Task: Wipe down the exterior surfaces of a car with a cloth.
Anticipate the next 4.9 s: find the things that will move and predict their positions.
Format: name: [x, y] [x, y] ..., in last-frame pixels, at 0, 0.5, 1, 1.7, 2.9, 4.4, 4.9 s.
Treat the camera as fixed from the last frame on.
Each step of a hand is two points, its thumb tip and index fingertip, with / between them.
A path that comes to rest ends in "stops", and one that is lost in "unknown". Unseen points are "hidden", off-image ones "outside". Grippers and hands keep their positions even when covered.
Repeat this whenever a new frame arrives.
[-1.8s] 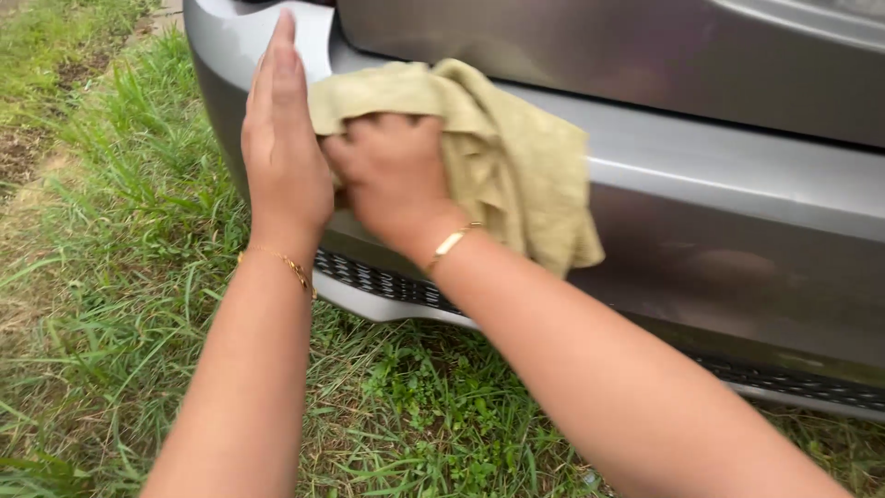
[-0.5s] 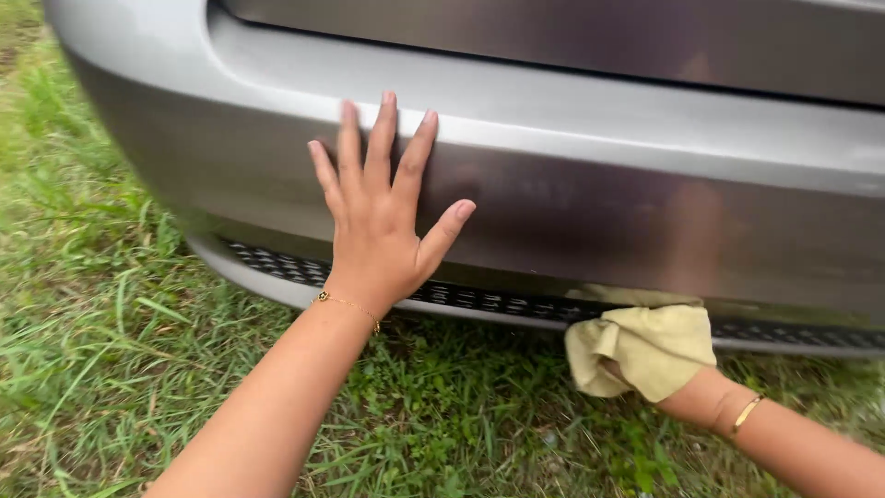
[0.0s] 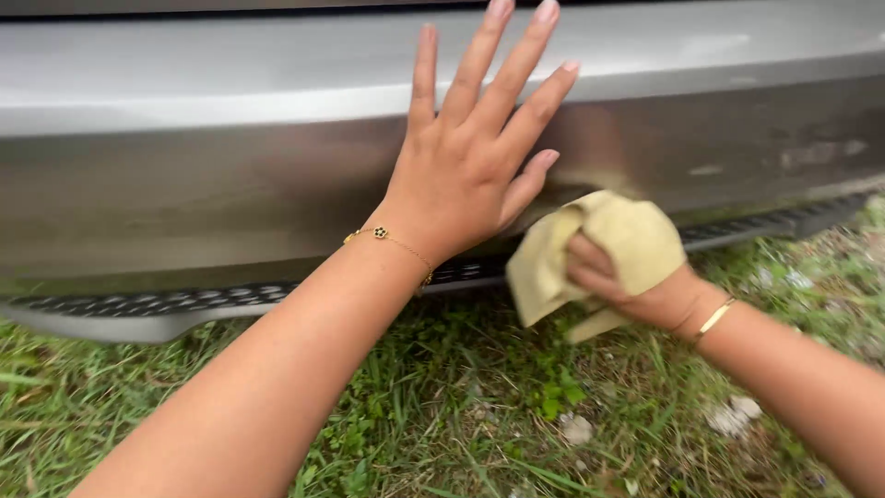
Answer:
yellow chamois cloth: [597, 256] outside outside outside outside outside outside
left hand: [548, 158]/[572, 66] outside outside outside outside outside outside
right hand: [571, 269]/[574, 250] outside outside outside outside outside outside

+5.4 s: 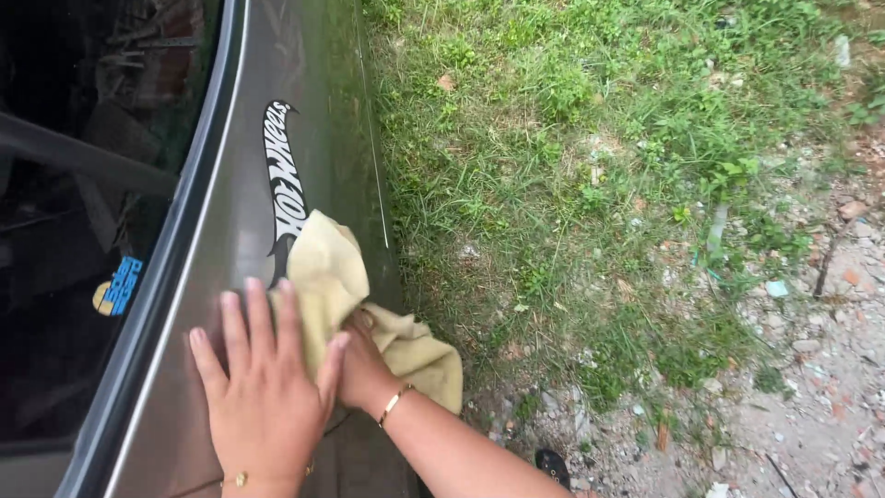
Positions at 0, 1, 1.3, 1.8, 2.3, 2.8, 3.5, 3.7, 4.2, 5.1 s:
yellow chamois cloth: [346, 304] [376, 251] [332, 210] [333, 245] [381, 333] [279, 178] [290, 74] [292, 28] outside outside
left hand: [334, 337]/[270, 289] [300, 336]/[277, 286] [302, 339]/[278, 286] [299, 334]/[275, 294] [303, 335]/[275, 281] [328, 329]/[291, 293] [312, 114]/[271, 61] [302, 35]/outside outside outside
right hand: [311, 359]/[306, 312] [358, 242]/[352, 238] [335, 210]/[333, 206] [295, 254]/[295, 241] [379, 313]/[381, 309] [248, 203]/[279, 153] [281, 79]/[292, 62] [284, 37]/[286, 29] outside outside

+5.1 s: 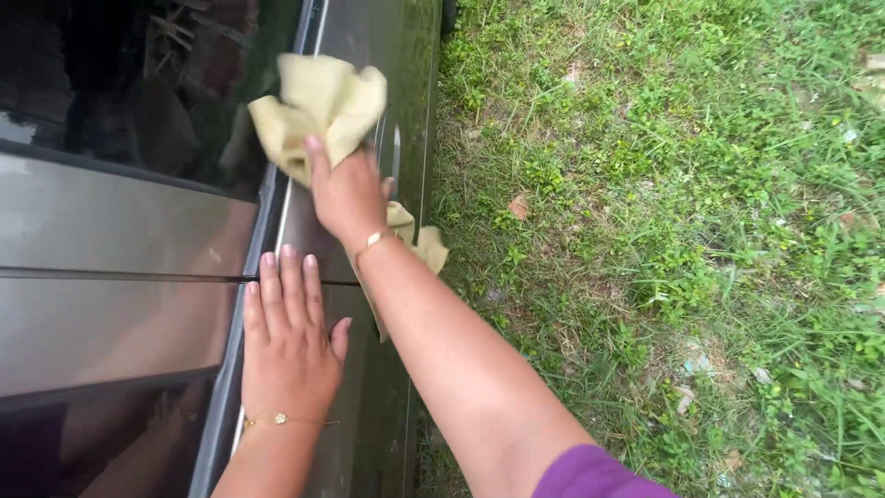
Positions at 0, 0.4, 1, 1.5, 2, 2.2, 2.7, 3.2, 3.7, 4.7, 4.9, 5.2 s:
yellow chamois cloth: [325, 125] [311, 196] [305, 152] [314, 201] [424, 364] [417, 316] [413, 318] [397, 202] [419, 124] outside outside outside
left hand: [344, 317]/[304, 257] [342, 319]/[307, 262] [345, 314]/[307, 255] [345, 318]/[306, 257] [344, 316]/[305, 253] [338, 321]/[299, 259] [339, 310]/[301, 249] [342, 202]/[331, 183] [374, 83]/[362, 30] [391, 3]/outside outside outside
right hand: [309, 143]/[333, 128] [275, 213]/[317, 178] [265, 144]/[307, 128] [294, 218]/[313, 197] [423, 351]/[428, 349] [411, 289]/[410, 273] [401, 300]/[407, 313] [375, 205]/[370, 209] [401, 132]/[404, 135] [421, 5]/[412, 2] [393, 0]/outside outside

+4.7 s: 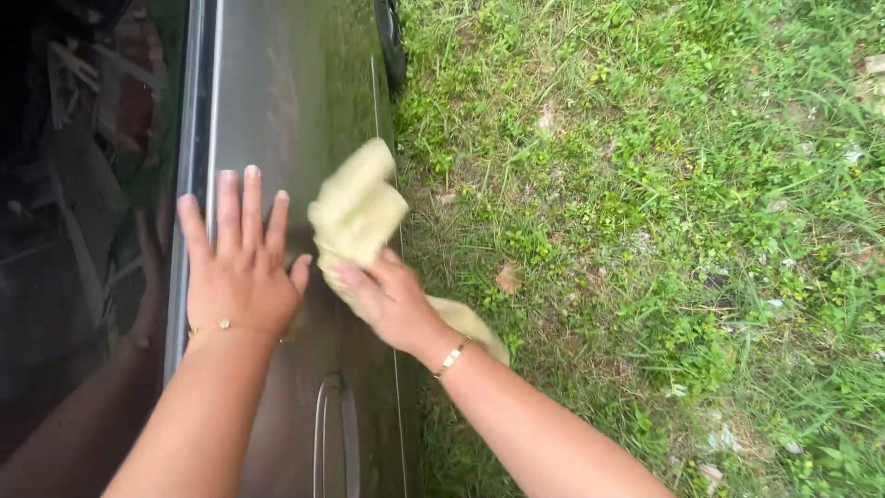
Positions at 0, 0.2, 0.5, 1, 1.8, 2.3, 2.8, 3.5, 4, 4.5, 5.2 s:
yellow chamois cloth: [359, 228] [333, 195] [316, 153] [358, 188] outside outside outside outside outside outside outside
left hand: [306, 261]/[276, 196] [309, 254]/[271, 182] [305, 245]/[268, 175] [306, 249]/[270, 175] outside outside outside outside outside outside outside
right hand: [346, 273]/[336, 251] [311, 228]/[309, 209] [271, 179]/[266, 168] [321, 197]/[322, 199] outside outside outside outside outside outside outside

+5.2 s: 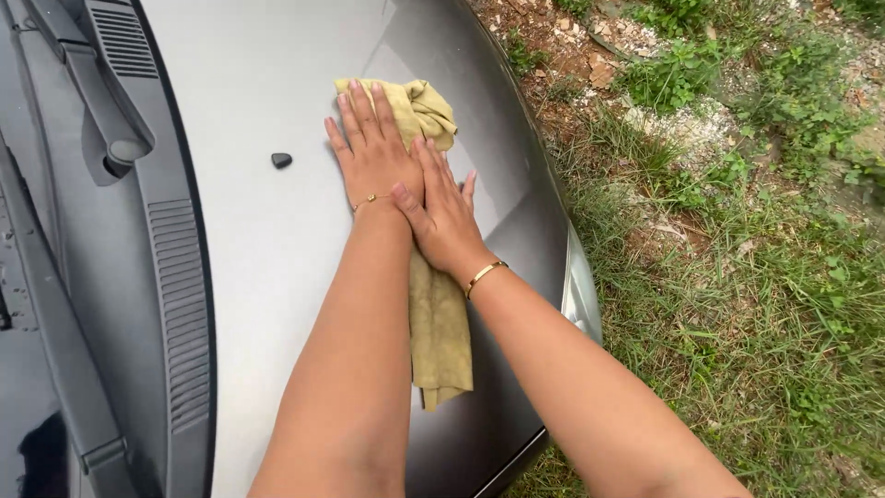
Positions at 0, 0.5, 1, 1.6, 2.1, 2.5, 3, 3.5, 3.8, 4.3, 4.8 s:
yellow chamois cloth: [422, 208] [433, 125] [431, 96] [396, 112] [409, 107] [445, 96] outside [324, 76] [370, 379] [348, 146] outside
left hand: [417, 137]/[370, 88] [427, 82]/[390, 32] [404, 80]/[368, 20] [384, 75]/[310, 63] [408, 62]/[322, 61] [440, 130]/[451, 161] [390, 380]/[390, 474] [404, 400]/outside [408, 416]/outside [410, 404]/[407, 497] [337, 166]/[291, 204]
right hand: [397, 192]/[420, 141] [412, 127]/[435, 73] [376, 67]/[392, 26] [346, 80]/[370, 38] [360, 66]/[376, 43] [446, 50]/[409, 28] [247, 18]/outside [318, 121]/[282, 71] [396, 432]/[324, 423] [365, 149]/[318, 168] [314, 35]/[256, 11]

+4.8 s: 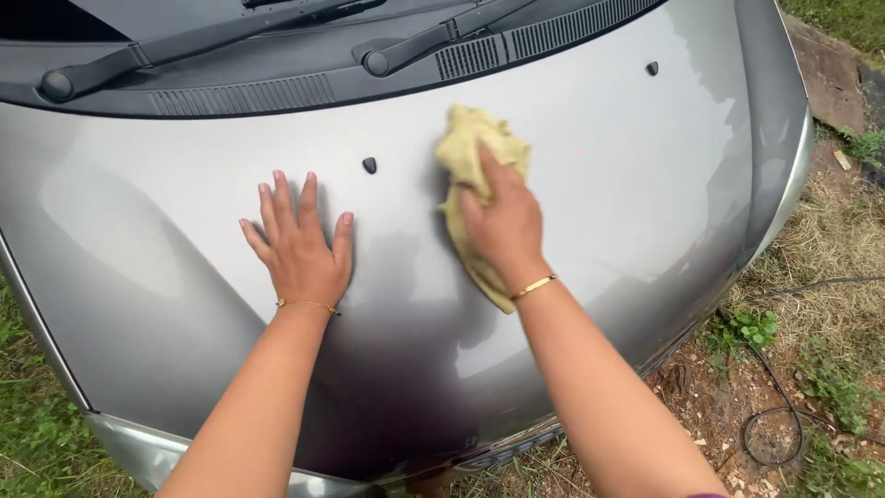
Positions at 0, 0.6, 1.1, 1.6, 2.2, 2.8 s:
yellow chamois cloth: [480, 187] [705, 256] [536, 136] [631, 196] [375, 266] hidden
left hand: [341, 220]/[298, 180] [391, 208]/[335, 163] [391, 212]/[333, 167] [386, 209]/[330, 164] [262, 346]/[238, 304] unknown
right hand: [469, 200]/[476, 150] [714, 205]/[726, 192] [536, 195]/[521, 147] [581, 189]/[593, 176] [315, 329]/[325, 262] unknown

